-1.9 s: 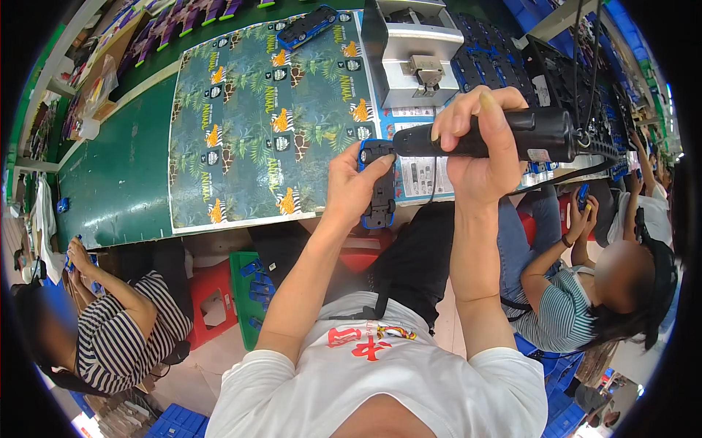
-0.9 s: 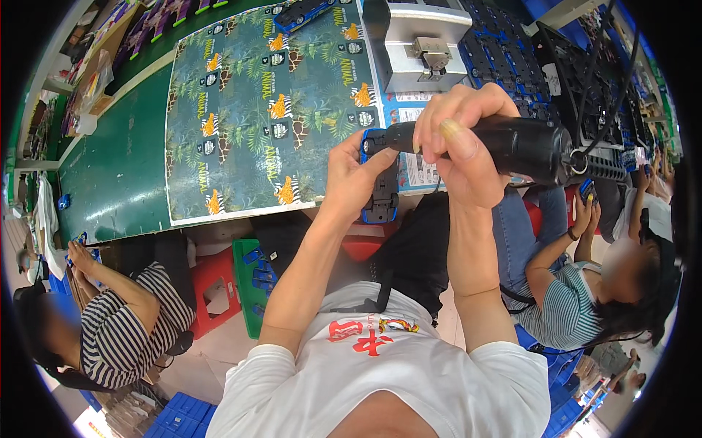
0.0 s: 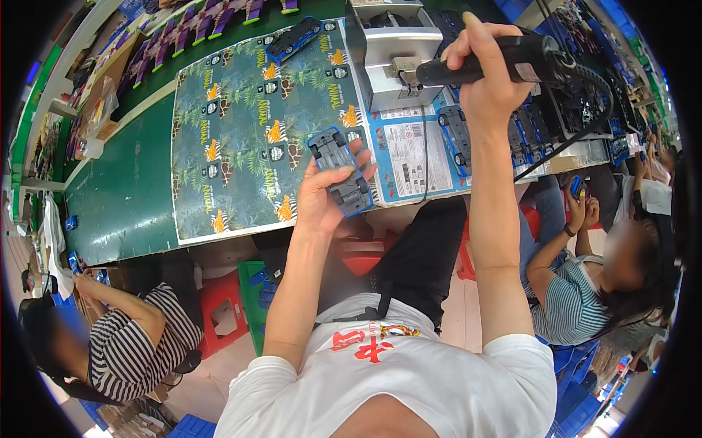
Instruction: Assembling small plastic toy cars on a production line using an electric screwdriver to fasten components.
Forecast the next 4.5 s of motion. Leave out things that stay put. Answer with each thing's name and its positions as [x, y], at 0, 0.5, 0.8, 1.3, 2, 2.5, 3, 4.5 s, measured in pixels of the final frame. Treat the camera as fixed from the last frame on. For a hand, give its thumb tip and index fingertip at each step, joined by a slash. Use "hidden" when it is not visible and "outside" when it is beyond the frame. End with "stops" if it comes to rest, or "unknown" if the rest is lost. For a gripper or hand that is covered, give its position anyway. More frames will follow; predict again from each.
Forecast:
black electric screwdriver: [494, 61] [471, 79] [450, 173] [429, 180] [435, 190] [477, 164] [460, 147] [458, 143]
blue toy car: [340, 172] [345, 168] [343, 166] [348, 168] [346, 168] [336, 164] [330, 160] [163, 155]
left hand: [351, 173]/[342, 138] [353, 167]/[336, 130] [357, 168]/[335, 129] [358, 166]/[345, 138] [355, 165]/[347, 141] [290, 132]/[343, 119] [285, 128]/[336, 112] [182, 188]/[152, 168]
right hand: [473, 31]/[470, 30] [454, 39]/[448, 55] [454, 159]/[441, 155] [378, 197]/[401, 180] [375, 217]/[395, 188] [438, 155]/[454, 152] [427, 136]/[436, 131] [401, 141]/[413, 132]

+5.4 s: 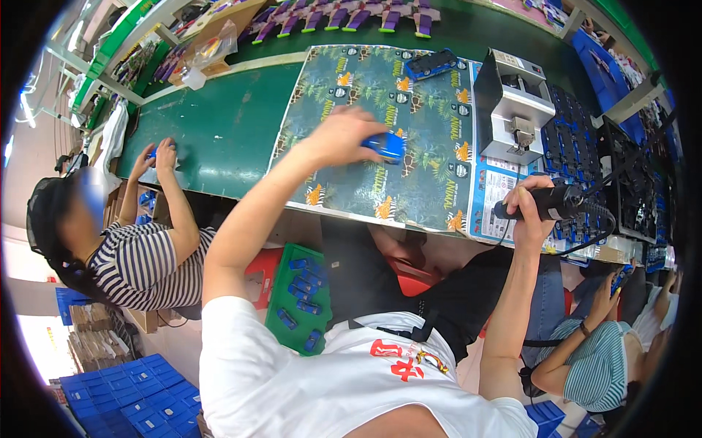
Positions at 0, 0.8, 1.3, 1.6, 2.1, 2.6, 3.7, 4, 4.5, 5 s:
black electric screwdriver: [540, 204] [540, 206] [522, 213] [511, 200] stops
blue toy car: [380, 146] [283, 134] [359, 183] [369, 181] [371, 179] [369, 176] stops
left hand: [371, 161]/[380, 131] [275, 153]/[281, 116] [323, 152]/[377, 152] [339, 147]/[390, 156] [352, 158]/[388, 155] [366, 203]/[379, 155] [357, 185]/[379, 152] [352, 176]/[380, 152] [350, 177]/[377, 152] [350, 181]/[372, 153]
right hand: [520, 191]/[525, 187] [527, 190]/[530, 188] [505, 198]/[509, 194] [495, 182]/[498, 182] stops

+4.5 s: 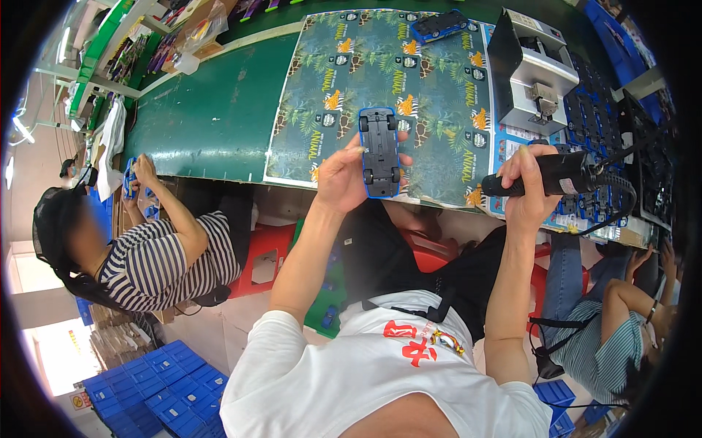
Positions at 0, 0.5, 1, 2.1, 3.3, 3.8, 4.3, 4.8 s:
blue toy car: [380, 152] [375, 153] [376, 152] [374, 149] [367, 151] [365, 155] [371, 156] [458, 60]
left hand: [358, 150]/[387, 121] [358, 154]/[382, 123] [358, 152]/[383, 123] [353, 142]/[380, 121] [345, 140]/[376, 123] [346, 141]/[377, 123] [347, 135]/[380, 125] [464, 77]/[456, 44]

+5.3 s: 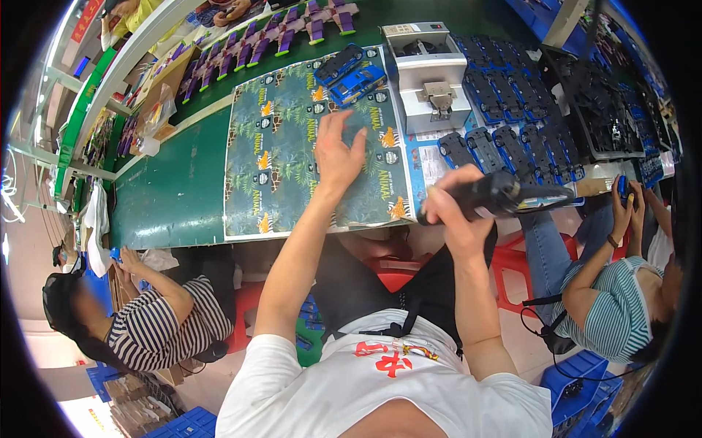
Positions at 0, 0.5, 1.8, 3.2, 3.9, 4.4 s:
black electric screwdriver: [474, 198] [517, 238] [422, 201] [435, 177] [544, 270] [554, 211]
blue toy car: [358, 84] [354, 85] [277, 180] [337, 309] hidden hidden
blue toy car: [457, 155] [457, 155] [457, 155] [457, 155] [457, 155] [414, 180]
left hand: [363, 134]/[351, 115] [357, 99]/[347, 79] [289, 202]/[253, 167] [355, 319]/[349, 318] [465, 161]/[432, 149] [410, 164]/[406, 153]
right hand: [428, 194]/[444, 187] [477, 230]/[488, 223] [406, 184]/[412, 181] [439, 131]/[434, 144] [541, 282]/[532, 251] [551, 202]/[544, 186]

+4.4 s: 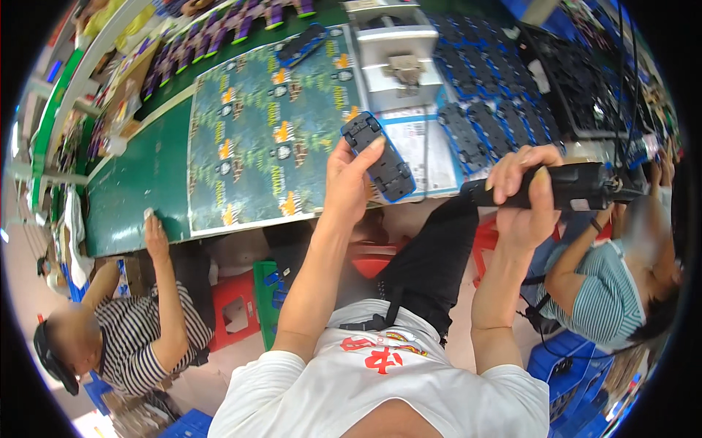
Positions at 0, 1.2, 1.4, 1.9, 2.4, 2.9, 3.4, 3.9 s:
black electric screwdriver: [540, 188] [437, 27] [439, 30] [439, 98] [399, 116] [392, 125] [411, 128] [461, 37]
blue toy car: [378, 157] [334, 172] [336, 171] [330, 174] [324, 176] [322, 176] [321, 173] [288, 161]
left hand: [377, 142]/[373, 131] [340, 149]/[350, 150] [342, 149]/[351, 150] [350, 152]/[355, 149] [354, 156]/[359, 153] [360, 161]/[362, 155] [352, 155]/[353, 147] [322, 165]/[317, 139]
right hand: [537, 178]/[528, 161] [396, 4]/[406, 14] [395, 3]/[406, 17] [455, 73]/[427, 71] [355, 107]/[368, 107] [333, 131]/[360, 122] [355, 127]/[374, 121] [425, 4]/[429, 14]

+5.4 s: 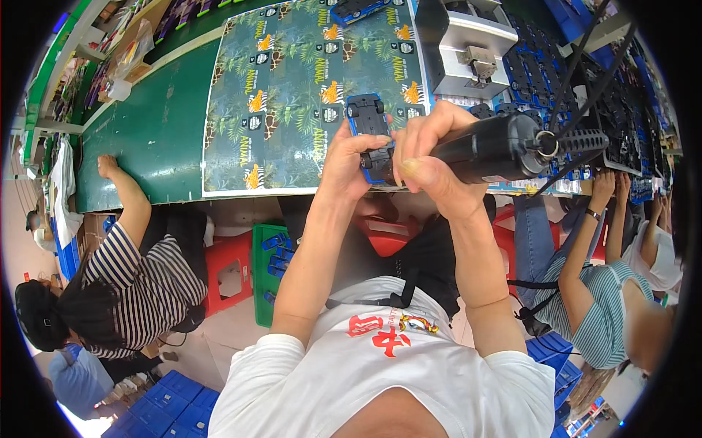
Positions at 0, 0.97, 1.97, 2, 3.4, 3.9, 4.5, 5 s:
black electric screwdriver: [477, 151] [519, 200] [574, 252] [579, 255] [572, 71] [559, 79] [523, 116] [508, 119]
blue toy car: [371, 139] [359, 99] [86, 141] stops
blue toy car: [489, 133] [489, 133] [489, 133] [489, 133] [406, 159] stops
left hand: [379, 139]/[371, 111] [404, 119]/[383, 84] [477, 142]/[446, 115] [487, 139]/[453, 111] [414, 137]/[414, 128] [419, 136]/[420, 126] [421, 137]/[423, 128] [424, 140]/[425, 130]
right hand: [399, 165]/[424, 155] [511, 224]/[497, 180] [579, 269]/[572, 236] [583, 275]/[577, 242] [557, 33]/[559, 41] [553, 43]/[544, 55] [491, 91]/[497, 89] [438, 111]/[462, 103]

